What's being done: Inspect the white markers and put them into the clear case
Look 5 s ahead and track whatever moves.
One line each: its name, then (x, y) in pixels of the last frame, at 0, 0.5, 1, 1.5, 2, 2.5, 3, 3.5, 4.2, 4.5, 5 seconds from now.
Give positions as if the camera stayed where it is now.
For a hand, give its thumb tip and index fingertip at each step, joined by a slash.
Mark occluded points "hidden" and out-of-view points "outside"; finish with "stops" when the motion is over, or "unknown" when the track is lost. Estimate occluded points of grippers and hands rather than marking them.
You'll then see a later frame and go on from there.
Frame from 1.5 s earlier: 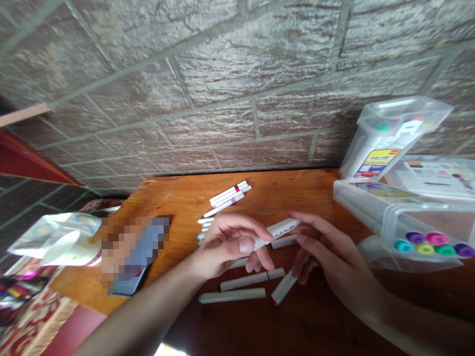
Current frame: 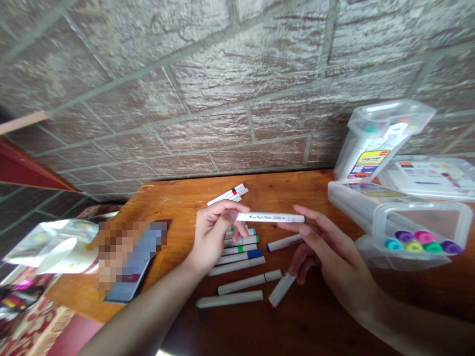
white marker with dark green end: (271, 218) (272, 217) (281, 229) (283, 241) (284, 247) (287, 250) (289, 252) (291, 252) (286, 245) (288, 248) (288, 250)
left hand: (237, 209)/(249, 212) (235, 209)/(247, 210) (263, 242)/(270, 228) (262, 243)/(272, 233) (262, 244)/(275, 234) (264, 245)/(279, 238) (264, 246)/(281, 239) (263, 246)/(281, 232) (261, 239)/(271, 228) (262, 239)/(275, 231) (264, 242)/(277, 235)
right hand: (299, 225)/(294, 207) (301, 219)/(296, 214) (307, 228)/(299, 222) (307, 257)/(289, 238) (315, 262)/(292, 253) (325, 251)/(297, 256) (329, 256)/(293, 249) (330, 256)/(295, 249) (329, 262)/(299, 249) (324, 263)/(295, 247) (323, 266)/(295, 248)

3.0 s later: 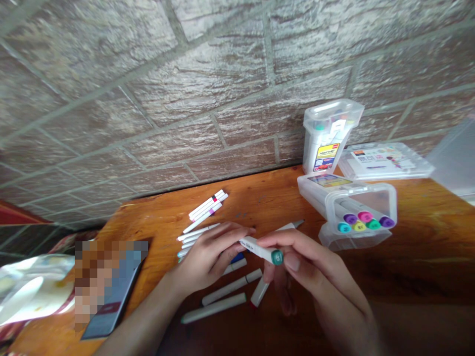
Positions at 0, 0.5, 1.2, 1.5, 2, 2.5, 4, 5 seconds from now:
left hand: (241, 248)/(255, 238) (240, 248)/(255, 232) (237, 242)/(244, 229) (238, 242)/(248, 232) (241, 245)/(251, 236) stops
right hand: (285, 248)/(257, 247) (286, 248)/(259, 247) (290, 253)/(264, 246) (285, 255)/(261, 245) (283, 258)/(260, 246) stops

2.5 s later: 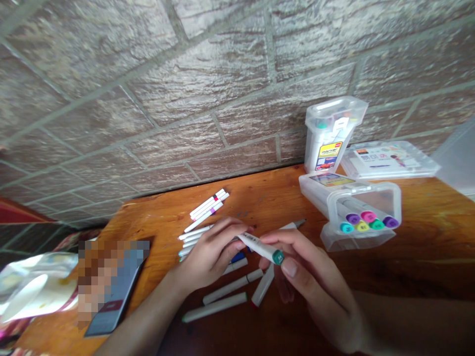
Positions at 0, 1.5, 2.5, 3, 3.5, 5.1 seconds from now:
white marker with dark green end: (260, 247) (259, 247) (258, 248) (259, 249) (259, 249) (267, 271)
left hand: (241, 244)/(253, 234) (241, 245)/(253, 234) (241, 244)/(253, 233) (240, 244)/(252, 234) (241, 244)/(253, 233) (246, 259)/(255, 247)
right hand: (282, 256)/(258, 246) (282, 259)/(261, 248) (281, 259)/(259, 248) (281, 259)/(257, 247) (280, 261)/(258, 248) (323, 323)/(285, 315)

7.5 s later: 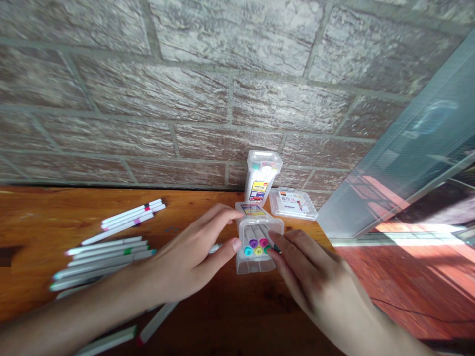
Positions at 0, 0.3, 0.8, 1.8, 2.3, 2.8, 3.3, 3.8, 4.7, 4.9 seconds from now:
white marker with blue end and gray tip: (215, 248) (215, 248) (215, 248) (215, 248) (215, 248) (202, 255) (201, 234) (192, 224) (180, 258) (178, 260)
left hand: (237, 241)/(248, 218) (236, 241)/(246, 220) (237, 245)/(247, 224) (223, 244)/(235, 227) (163, 229)/(156, 242) (180, 261)/(182, 259) (179, 242)/(182, 245) (142, 218)/(156, 219) (127, 251)/(149, 249) (129, 255)/(149, 250)
right hand: (278, 253)/(267, 238) (276, 252)/(267, 238) (276, 253)/(266, 236) (232, 311)/(230, 311) (140, 344)/(154, 352) outside (156, 352)/outside (174, 283)/(175, 273) (183, 263)/(184, 258) (182, 262)/(182, 257)

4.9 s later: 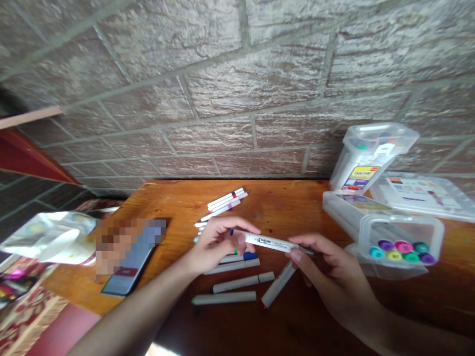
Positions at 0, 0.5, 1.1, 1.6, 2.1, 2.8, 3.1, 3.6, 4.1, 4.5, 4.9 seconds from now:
white marker with blue end and gray tip: (271, 243) (239, 191) (237, 194) (268, 239) (264, 243) stops
left hand: (249, 235)/(258, 232) (216, 200)/(224, 193) (215, 200)/(223, 193) (250, 235)/(255, 231) (253, 241)/(255, 237) (253, 237)/(256, 233) (255, 242)/(255, 236) (247, 237)/(254, 234) (254, 240)/(255, 237) (251, 238)/(254, 236) (245, 236)/(253, 234)
right hand: (290, 248)/(285, 243) (292, 246)/(294, 227) (291, 246)/(290, 235) (286, 253)/(283, 241) (285, 253)/(280, 249) stops

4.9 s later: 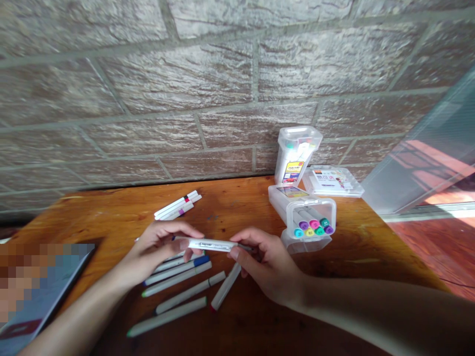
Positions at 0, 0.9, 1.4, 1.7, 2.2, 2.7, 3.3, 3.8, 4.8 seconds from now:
white marker with blue end and gray tip: (212, 245) (208, 235) (214, 245) (214, 246) (215, 248) (212, 233) (216, 243) stops
left hand: (190, 243)/(201, 240) (187, 230)/(195, 226) (193, 240)/(206, 238) (196, 245)/(206, 242) (201, 250)/(204, 248) (191, 231)/(200, 229) (201, 247)/(206, 239) (199, 255)/(203, 246) (200, 262)/(202, 248)
right hand: (229, 251)/(228, 250) (230, 250)/(231, 229) (229, 254)/(227, 249) (229, 252)/(228, 249) (228, 253)/(227, 249) (233, 246)/(232, 231) (231, 245)/(229, 240) (231, 246)/(229, 242) (231, 247)/(228, 244)

